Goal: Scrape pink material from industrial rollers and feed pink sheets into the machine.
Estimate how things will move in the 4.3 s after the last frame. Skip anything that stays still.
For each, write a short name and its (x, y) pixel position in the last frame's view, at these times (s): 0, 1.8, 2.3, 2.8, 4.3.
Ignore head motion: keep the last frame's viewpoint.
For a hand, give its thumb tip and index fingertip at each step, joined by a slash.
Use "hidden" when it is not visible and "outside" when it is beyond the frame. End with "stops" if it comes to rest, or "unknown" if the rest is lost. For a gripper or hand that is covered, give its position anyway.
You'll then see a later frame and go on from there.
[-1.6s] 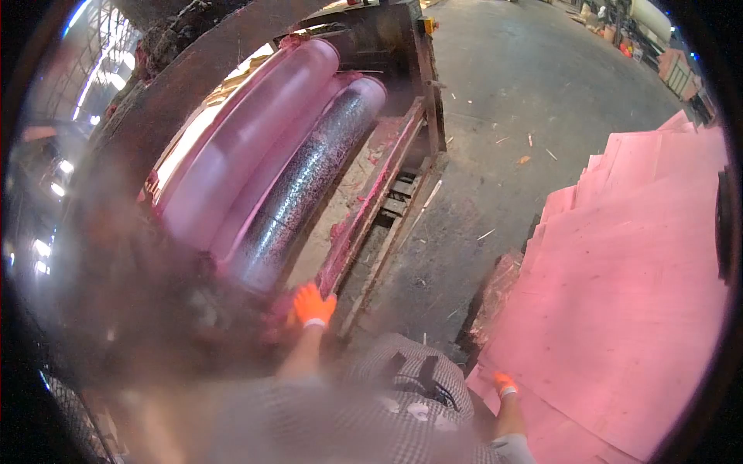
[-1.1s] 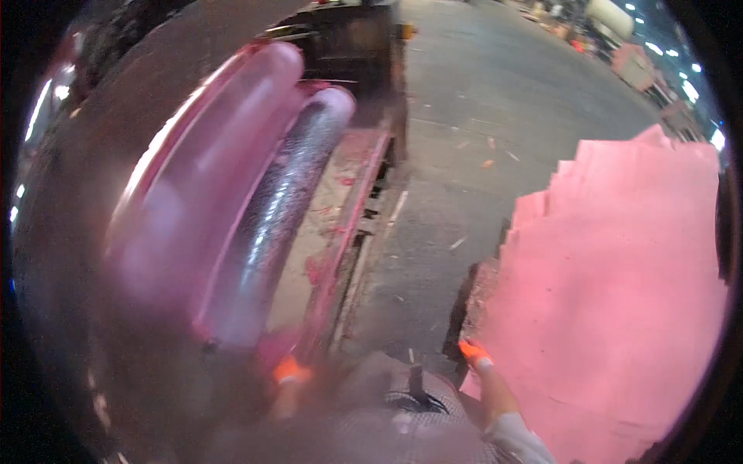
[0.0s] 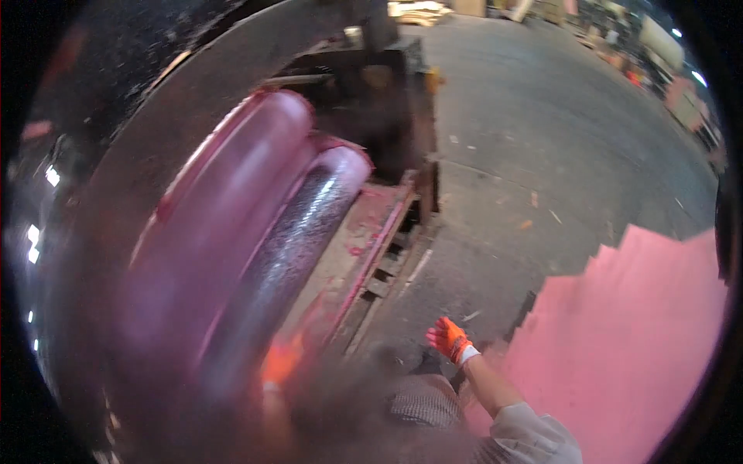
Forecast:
pink-coated glue scoop: (311, 321) (316, 245) (258, 91) (211, 148) (254, 109)
left hand: (295, 352)/(282, 334) (308, 384)/(321, 386) (314, 376)/(325, 389) (307, 377)/(319, 390) (312, 382)/(328, 393)
right hand: (441, 318)/(433, 323) (357, 212)/(358, 206) (282, 82)/(282, 76) (252, 114)/(245, 111) (300, 85)/(298, 83)

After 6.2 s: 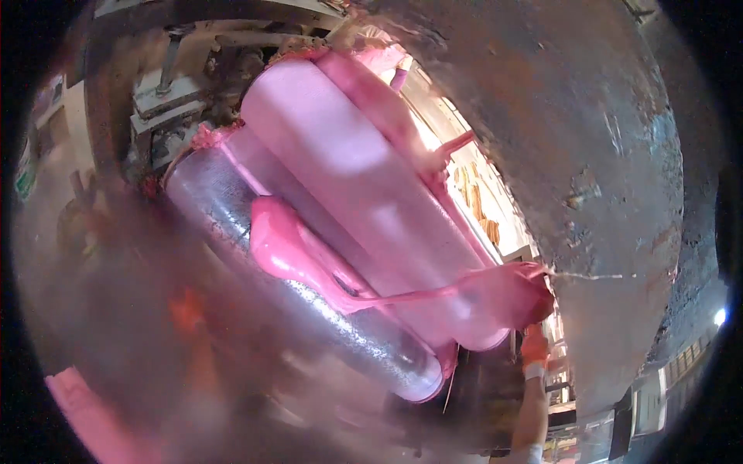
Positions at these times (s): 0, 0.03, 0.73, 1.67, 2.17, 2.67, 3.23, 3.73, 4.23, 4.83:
pink-coated glue scoop: (519, 295) (518, 289) (426, 155) (439, 344) (375, 341) (242, 210) (315, 280) (404, 350) (407, 400) (410, 351)
left hand: (186, 291)/(171, 295) (185, 291)/(169, 295) (184, 295)/(169, 298) (136, 344)/(137, 346) (140, 353)/(143, 357) (122, 341)/(128, 344) (124, 360)/(131, 373) (179, 343)/(176, 337) (186, 312)/(185, 312) (186, 341)/(182, 327)
right hand: (523, 333)/(525, 327) (528, 328)/(530, 323) (448, 208)/(449, 201) (423, 370)/(428, 353) (360, 384)/(370, 377) (239, 264)/(248, 245) (353, 322)/(352, 314) (408, 377)/(413, 371) (393, 432)/(395, 425) (497, 308)/(503, 301)

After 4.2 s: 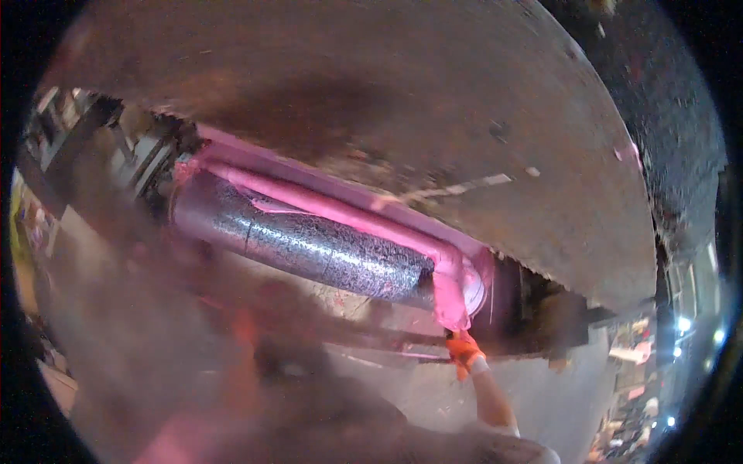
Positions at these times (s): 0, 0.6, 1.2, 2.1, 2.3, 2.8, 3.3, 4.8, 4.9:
pink-coated glue scoop: (450, 299) (427, 251) (384, 173) (197, 222) (241, 232) (399, 247) (436, 281) (461, 296) (440, 263)
left hand: (224, 307)/(225, 309) (238, 336)/(229, 325) (227, 327)/(230, 323) (217, 418)/(209, 414) (208, 369)/(206, 368) (183, 382)/(188, 390) (197, 372)/(198, 378) (185, 373)/(186, 376) (180, 376)/(180, 377)
right hand: (449, 336)/(450, 328) (500, 178)/(504, 170) (433, 207)/(434, 194) (265, 252)/(266, 232) (314, 251)/(313, 235) (425, 269)/(430, 263) (417, 309)/(416, 309) (412, 308)/(412, 310) (408, 293)/(412, 296)

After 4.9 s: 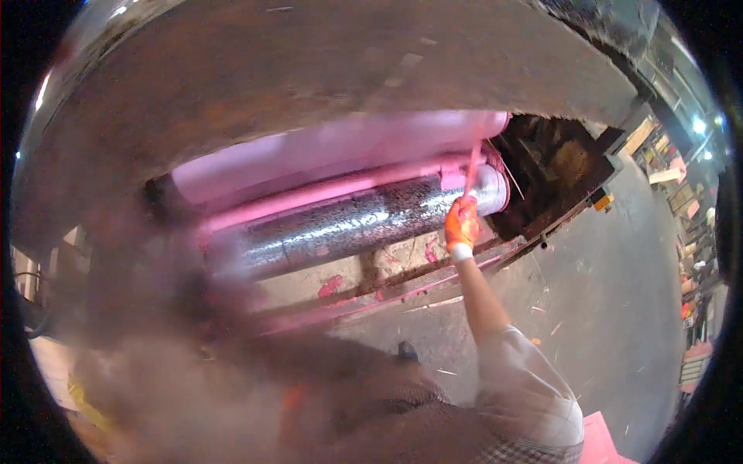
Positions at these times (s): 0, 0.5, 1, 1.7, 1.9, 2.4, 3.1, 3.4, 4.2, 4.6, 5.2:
pink-coated glue scoop: (474, 162) (387, 218) (404, 185) (353, 273) (322, 297) (232, 285) (220, 354) (220, 354) hidden hidden hidden
pink veneer sheet: hidden hidden hidden hidden hidden hidden (351, 399) (351, 399) (345, 332) outside hidden
left hand: (299, 389)/(299, 391) (280, 365)/(282, 365) (318, 322)/(317, 317) (325, 340)/(331, 343) (299, 344)/(310, 352) (234, 304)/(239, 293) (301, 377)/(307, 378) (258, 320)/(267, 336) (283, 290)/(299, 297) (407, 446)/(414, 443) outside
right hand: (464, 208)/(469, 211) (407, 264)/(410, 257) (381, 239)/(374, 243) (333, 307)/(330, 305) (317, 326)/(314, 317) (350, 419)/(371, 419) outside outside (337, 429)/(355, 429) (363, 439)/(389, 447) unknown

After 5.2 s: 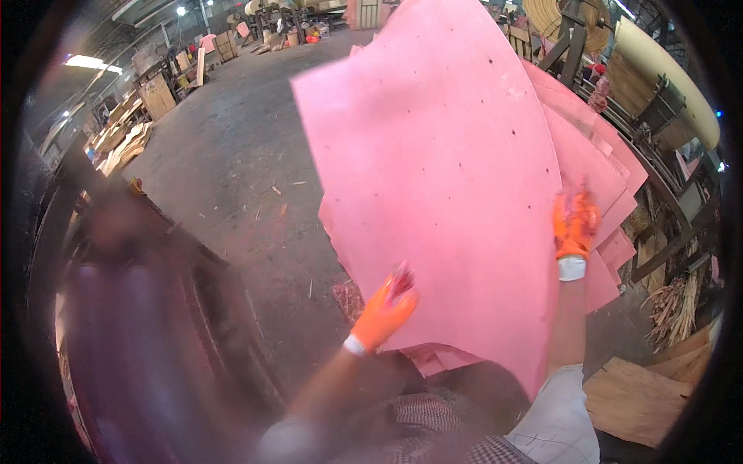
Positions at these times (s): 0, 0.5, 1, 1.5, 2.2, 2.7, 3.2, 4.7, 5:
pink veneer sheet: (439, 186) (415, 185) (370, 241) (370, 241) (370, 241) (370, 241) hidden hidden hidden
pink veneer sheet: hidden (141, 419) (141, 419) (141, 419) (150, 388) (221, 213) (522, 154) (522, 154) hidden
pink veneer sheet: hidden hidden hidden hidden hidden (147, 382) (147, 382) (226, 198) (416, 157)
left hand: (414, 296)/(404, 268) (297, 382)/(285, 376) (280, 430)/(282, 426) (256, 462)/(266, 457) (250, 413)/(256, 411) (356, 260)/(352, 268) (385, 333)/(376, 309) (349, 260)/(342, 240) (389, 288)/(383, 254)
right hand: (563, 208)/(577, 187) (429, 262)/(436, 249) (423, 293)/(432, 297) (371, 354)/(376, 350) (324, 384)/(326, 362) (368, 312)/(371, 301) (504, 328)/(508, 326) (396, 295)/(391, 287) (540, 178)/(545, 167)

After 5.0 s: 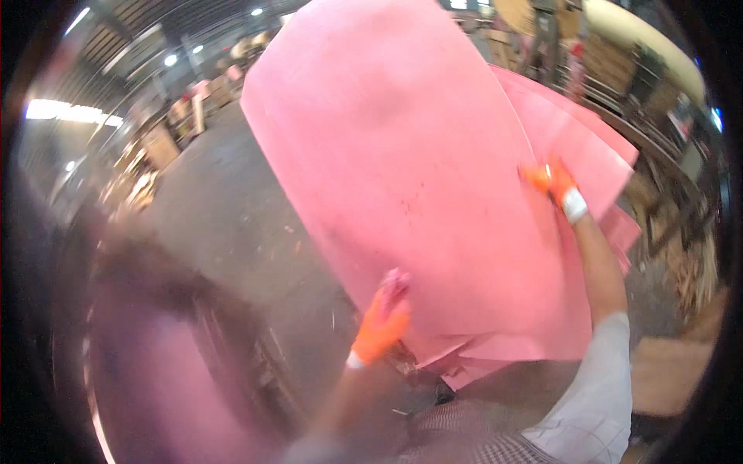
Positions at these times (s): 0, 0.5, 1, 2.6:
pink veneer sheet: (412, 186) (467, 193) (415, 209) hidden
pink veneer sheet: (180, 383) (220, 391) (232, 419) (468, 190)
left hand: (405, 307)/(396, 276) (273, 422)/(258, 414) outside (254, 441)/(249, 436)
right hand: (535, 183)/(538, 172) (447, 248)/(456, 235) (387, 398)/(387, 387) (458, 356)/(459, 354)

